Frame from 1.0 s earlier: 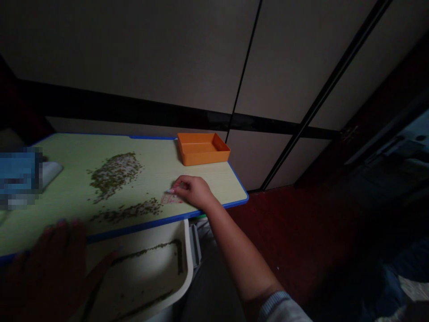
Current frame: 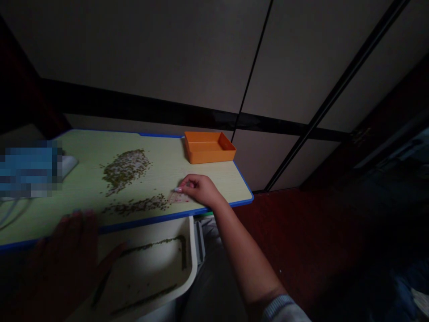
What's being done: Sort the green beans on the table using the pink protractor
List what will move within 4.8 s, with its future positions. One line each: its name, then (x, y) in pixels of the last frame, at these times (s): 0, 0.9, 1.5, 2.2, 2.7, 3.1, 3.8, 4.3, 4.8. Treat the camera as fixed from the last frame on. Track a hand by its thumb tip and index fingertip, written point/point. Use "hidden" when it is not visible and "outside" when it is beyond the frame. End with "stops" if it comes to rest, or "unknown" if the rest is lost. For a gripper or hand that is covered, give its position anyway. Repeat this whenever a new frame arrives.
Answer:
pink translucent protractor: (179, 197) (181, 200) (181, 200) (180, 206) (181, 204) (179, 202) (171, 205) (179, 200) (167, 218)
right hand: (175, 191)/(180, 190) (175, 195)/(180, 193) (176, 195)/(180, 193) (174, 200)/(178, 199) (176, 197)/(181, 197) (174, 196)/(183, 196) (168, 202)/(169, 202) (183, 200)/(187, 207) (167, 220)/(170, 229)

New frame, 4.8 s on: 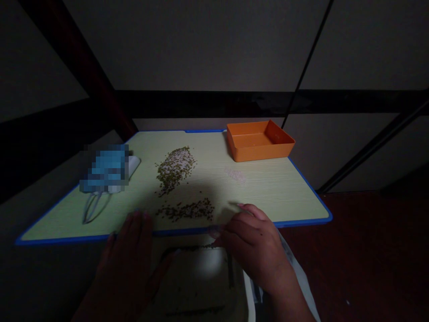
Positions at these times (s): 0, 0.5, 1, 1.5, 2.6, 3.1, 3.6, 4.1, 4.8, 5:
pink translucent protractor: (217, 231) (220, 220) (218, 220) (218, 217) (224, 202) (225, 201) (221, 201) (222, 205) (217, 213) (218, 210)
right hand: (217, 235)/(220, 246) (223, 230)/(220, 228) (219, 232)/(217, 229) (225, 233)/(212, 220) (227, 216)/(219, 202) (229, 214)/(221, 199) (228, 211)/(218, 201) (234, 213)/(226, 209) (228, 221)/(219, 217) (227, 219)/(217, 213)

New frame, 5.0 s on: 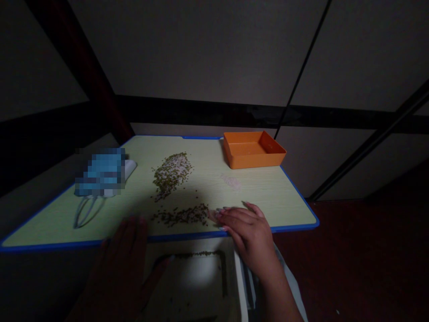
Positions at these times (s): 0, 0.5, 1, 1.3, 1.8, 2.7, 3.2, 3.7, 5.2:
pink translucent protractor: (214, 216) (212, 214) (214, 195) (222, 185) (214, 183) (220, 180) (210, 188) (209, 182) (223, 203)
right hand: (223, 224)/(213, 218) (224, 223)/(215, 218) (221, 203)/(212, 194) (228, 188)/(225, 184) (216, 177)/(221, 179) (219, 173)/(220, 177) (207, 180)/(209, 183) (210, 175)/(212, 177) (218, 196)/(218, 198)

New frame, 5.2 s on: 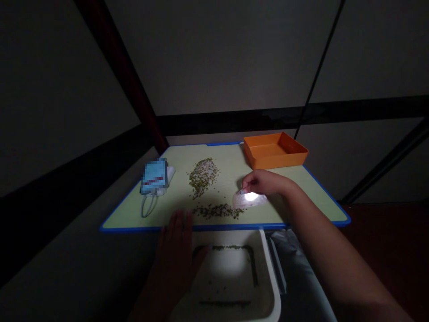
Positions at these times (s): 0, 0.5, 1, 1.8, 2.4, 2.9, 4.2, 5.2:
pink translucent protractor: (249, 199) (260, 192) (259, 197) (265, 211) (262, 203) (260, 200) (261, 203) (264, 205)
right hand: (245, 193)/(244, 196) (255, 183)/(258, 187) (256, 189)/(258, 193) (257, 205)/(263, 205) (258, 197)/(262, 199) (257, 193)/(262, 195) (257, 197)/(259, 199) (258, 199)/(262, 200)

